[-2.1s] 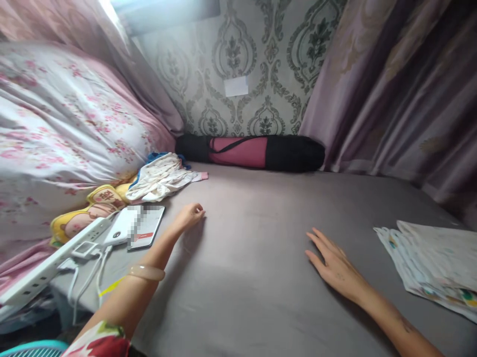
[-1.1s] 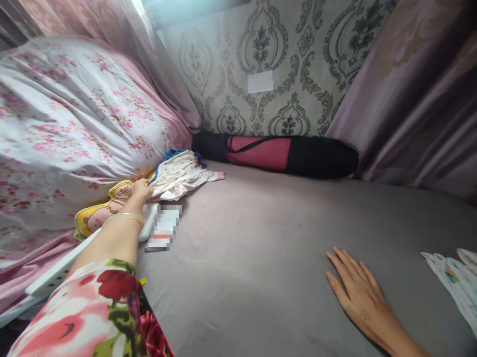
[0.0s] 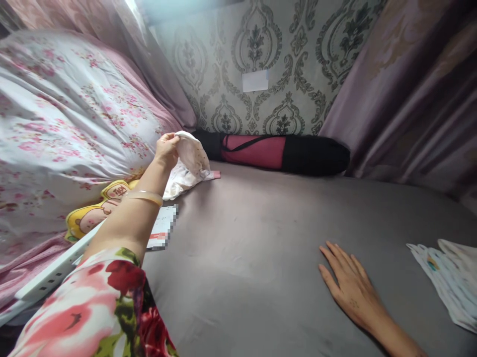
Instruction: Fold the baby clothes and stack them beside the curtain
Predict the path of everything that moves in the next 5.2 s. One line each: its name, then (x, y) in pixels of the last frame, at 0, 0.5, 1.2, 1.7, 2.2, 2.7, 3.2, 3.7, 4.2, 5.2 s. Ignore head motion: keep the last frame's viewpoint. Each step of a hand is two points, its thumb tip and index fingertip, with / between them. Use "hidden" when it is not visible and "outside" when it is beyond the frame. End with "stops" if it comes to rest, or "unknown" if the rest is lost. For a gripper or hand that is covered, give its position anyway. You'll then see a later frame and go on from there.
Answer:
white patterned baby shirt: (188, 162) (241, 177) (290, 217) (293, 237) (289, 247) (285, 247) (282, 241) (289, 236) (286, 231) (296, 208)
left hand: (180, 137)/(177, 135) (238, 128)/(232, 130) (264, 200)/(274, 190) (289, 213)/(289, 213) (291, 226)/(293, 226) (290, 224)/(275, 230) (275, 216)/(270, 223) (262, 226)/(263, 222) (260, 208)/(257, 210) (280, 172)/(269, 174)
right hand: (322, 269)/(321, 249) (304, 227)/(300, 217) (351, 198)/(336, 203) (353, 238)/(353, 247) (302, 229)/(301, 225) (296, 226)/(291, 231) (302, 223)/(298, 228) (319, 220)/(315, 223) (320, 219)/(315, 221) (339, 191)/(337, 193)

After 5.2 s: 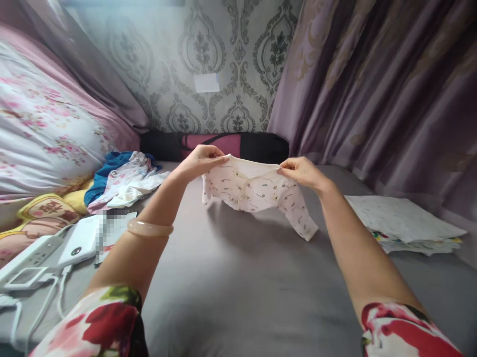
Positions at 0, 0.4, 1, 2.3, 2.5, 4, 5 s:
white patterned baby shirt: (250, 188) (238, 182) (253, 184) (256, 175) (257, 177) (243, 252) (242, 218)
left hand: (231, 158)/(224, 163) (214, 146)/(212, 148) (219, 154)/(219, 156) (237, 141)/(234, 147) (233, 140)/(232, 146) (227, 200)/(222, 203) (228, 181)/(224, 183)
right hand: (276, 170)/(277, 172) (288, 159)/(284, 161) (294, 165)/(290, 169) (289, 138)/(287, 145) (292, 140)/(287, 145) (266, 205)/(268, 208) (260, 183)/(262, 185)

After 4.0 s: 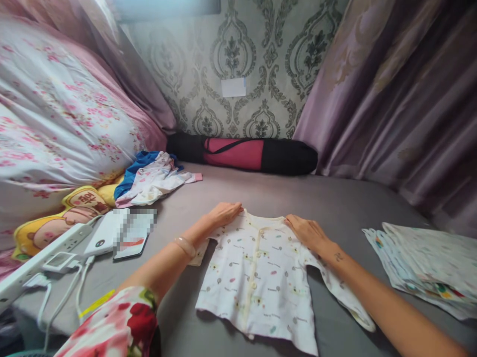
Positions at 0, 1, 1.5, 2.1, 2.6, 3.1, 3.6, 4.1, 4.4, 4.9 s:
white patterned baby shirt: (256, 273) (257, 231) (261, 229) (259, 224) stops
left hand: (243, 211)/(238, 213) (246, 189)/(242, 191) (270, 200)/(273, 199) (290, 211)/(293, 205) (291, 212)/(292, 204) stops
right hand: (286, 223)/(288, 226) (281, 196)/(283, 197) (310, 199)/(308, 213) (310, 218)/(319, 223) unknown

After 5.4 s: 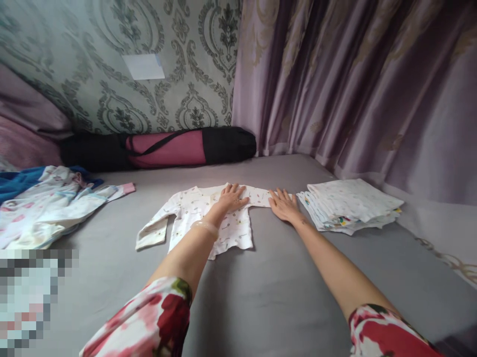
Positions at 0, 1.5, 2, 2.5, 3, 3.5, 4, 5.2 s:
left hand: (249, 199)/(245, 187) (160, 211)/(165, 212) (177, 197)/(171, 204) (171, 192)/(168, 199) (133, 219)/(126, 217) (119, 210)/(122, 212) (114, 216)/(117, 213) (131, 219)/(135, 207)
right hand: (270, 199)/(270, 191) (180, 200)/(180, 193) (179, 200)/(180, 192) (179, 200)/(181, 192) (180, 201)/(181, 192) (174, 204)/(177, 193) stops

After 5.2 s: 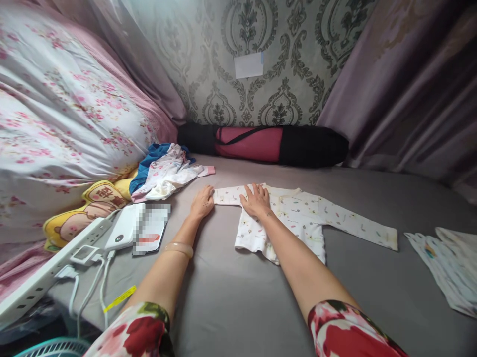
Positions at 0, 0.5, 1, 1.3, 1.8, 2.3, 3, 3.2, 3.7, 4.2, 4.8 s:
left hand: (210, 197)/(213, 188) (209, 193)/(207, 193) (245, 248)/(236, 237) (244, 244)/(238, 242) (244, 237)/(242, 232) (241, 242)/(243, 233) (242, 235)/(243, 234) (245, 230)/(245, 233) (237, 239)/(240, 228) (235, 241)/(239, 235) (230, 245)/(236, 245)
right hand: (241, 195)/(246, 187) (300, 212)/(294, 204) (324, 277)/(319, 252) (325, 267)/(318, 253) (317, 262)/(316, 248) (317, 260)/(312, 251) (318, 256)/(311, 253) (318, 251)/(311, 249) (329, 263)/(323, 244) (343, 274)/(325, 257) (354, 285)/(337, 282)

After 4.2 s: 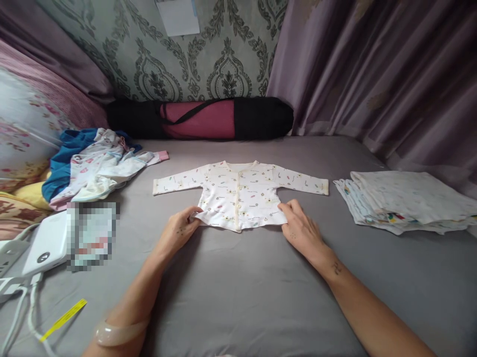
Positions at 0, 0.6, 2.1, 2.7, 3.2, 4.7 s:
left hand: (198, 220)/(203, 214) (193, 225)/(200, 223) (233, 236)/(233, 232) (243, 229)/(238, 233) (218, 215)/(218, 221) (182, 213)/(184, 213)
right hand: (291, 221)/(279, 213) (299, 227)/(287, 229) (245, 224)/(240, 228) (247, 210)/(243, 212) (241, 231)/(236, 234) (183, 235)/(193, 211)

